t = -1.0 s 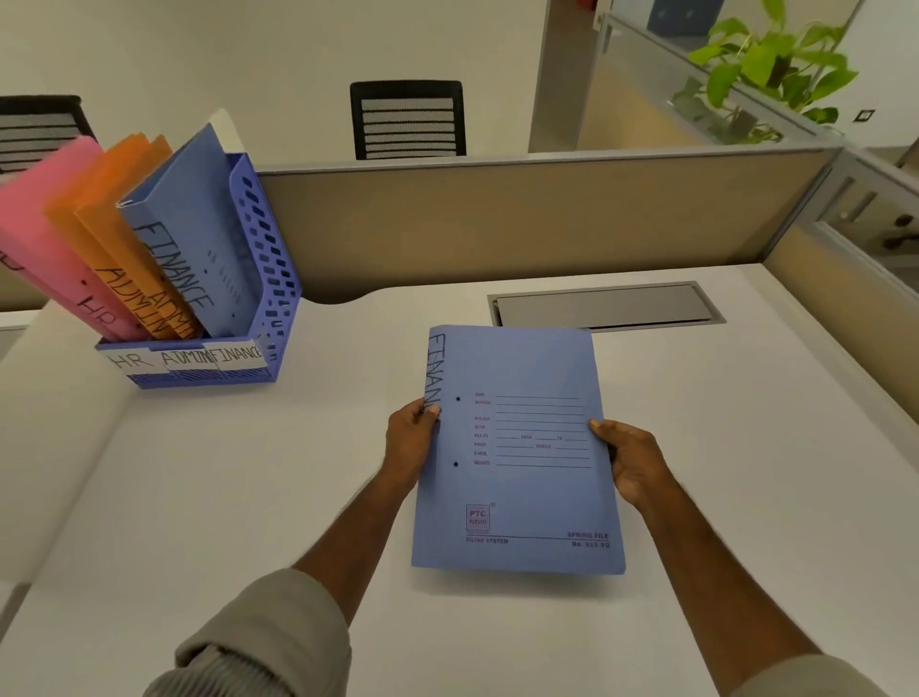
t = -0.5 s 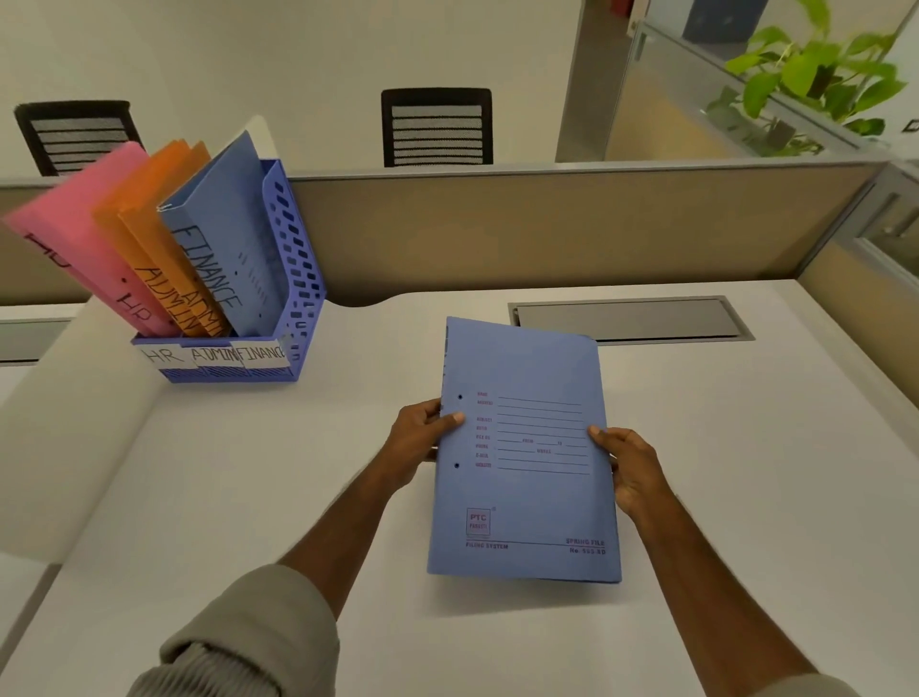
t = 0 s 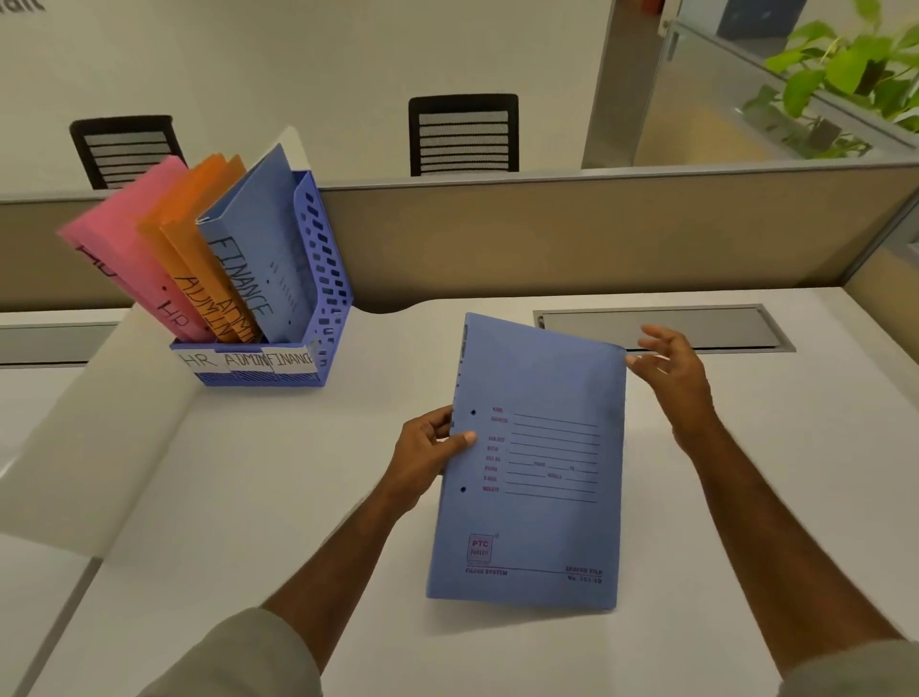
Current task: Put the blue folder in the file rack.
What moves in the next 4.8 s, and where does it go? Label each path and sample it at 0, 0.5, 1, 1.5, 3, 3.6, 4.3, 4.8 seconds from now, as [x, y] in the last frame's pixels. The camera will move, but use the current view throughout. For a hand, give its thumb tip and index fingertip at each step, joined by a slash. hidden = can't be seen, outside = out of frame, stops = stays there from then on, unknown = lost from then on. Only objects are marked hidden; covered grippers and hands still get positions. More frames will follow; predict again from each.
blue FINANCE folder: [533, 460] [504, 475] [429, 460] [356, 427] [111, 286] [143, 238] [216, 220] [234, 208]
left hand: [472, 430]/[470, 411] [431, 452]/[431, 422] [364, 453]/[364, 416] [305, 491]/[302, 446] [204, 387]/[148, 348] [227, 333]/[175, 297] [271, 314]/[223, 274] [276, 295]/[236, 258]
right hand: [625, 359]/[640, 334] [489, 341]/[475, 322] [417, 338]/[408, 330] [345, 311]/[330, 300] [2, 169]/[14, 164] [31, 132]/[53, 129] [179, 139]/[171, 138] [206, 122]/[203, 119]

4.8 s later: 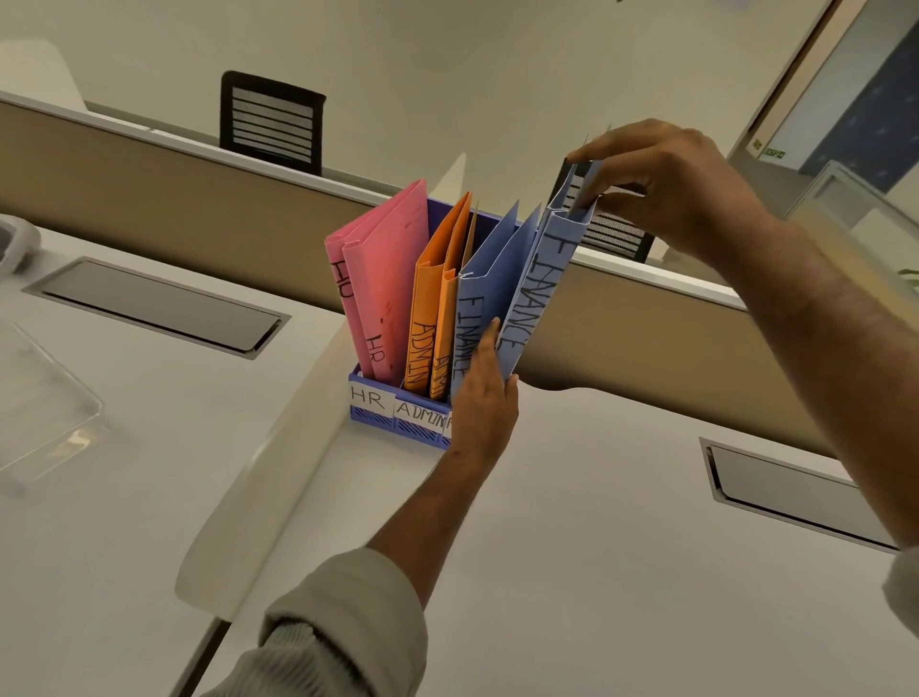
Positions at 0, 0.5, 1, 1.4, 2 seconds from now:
blue FINANCE folder: [541, 285] [539, 284] [524, 320] stops
right hand: [599, 206]/[589, 198] [588, 202]/[575, 199] [571, 260]/[533, 250] [541, 297]/[523, 279] [541, 305]/[516, 258]

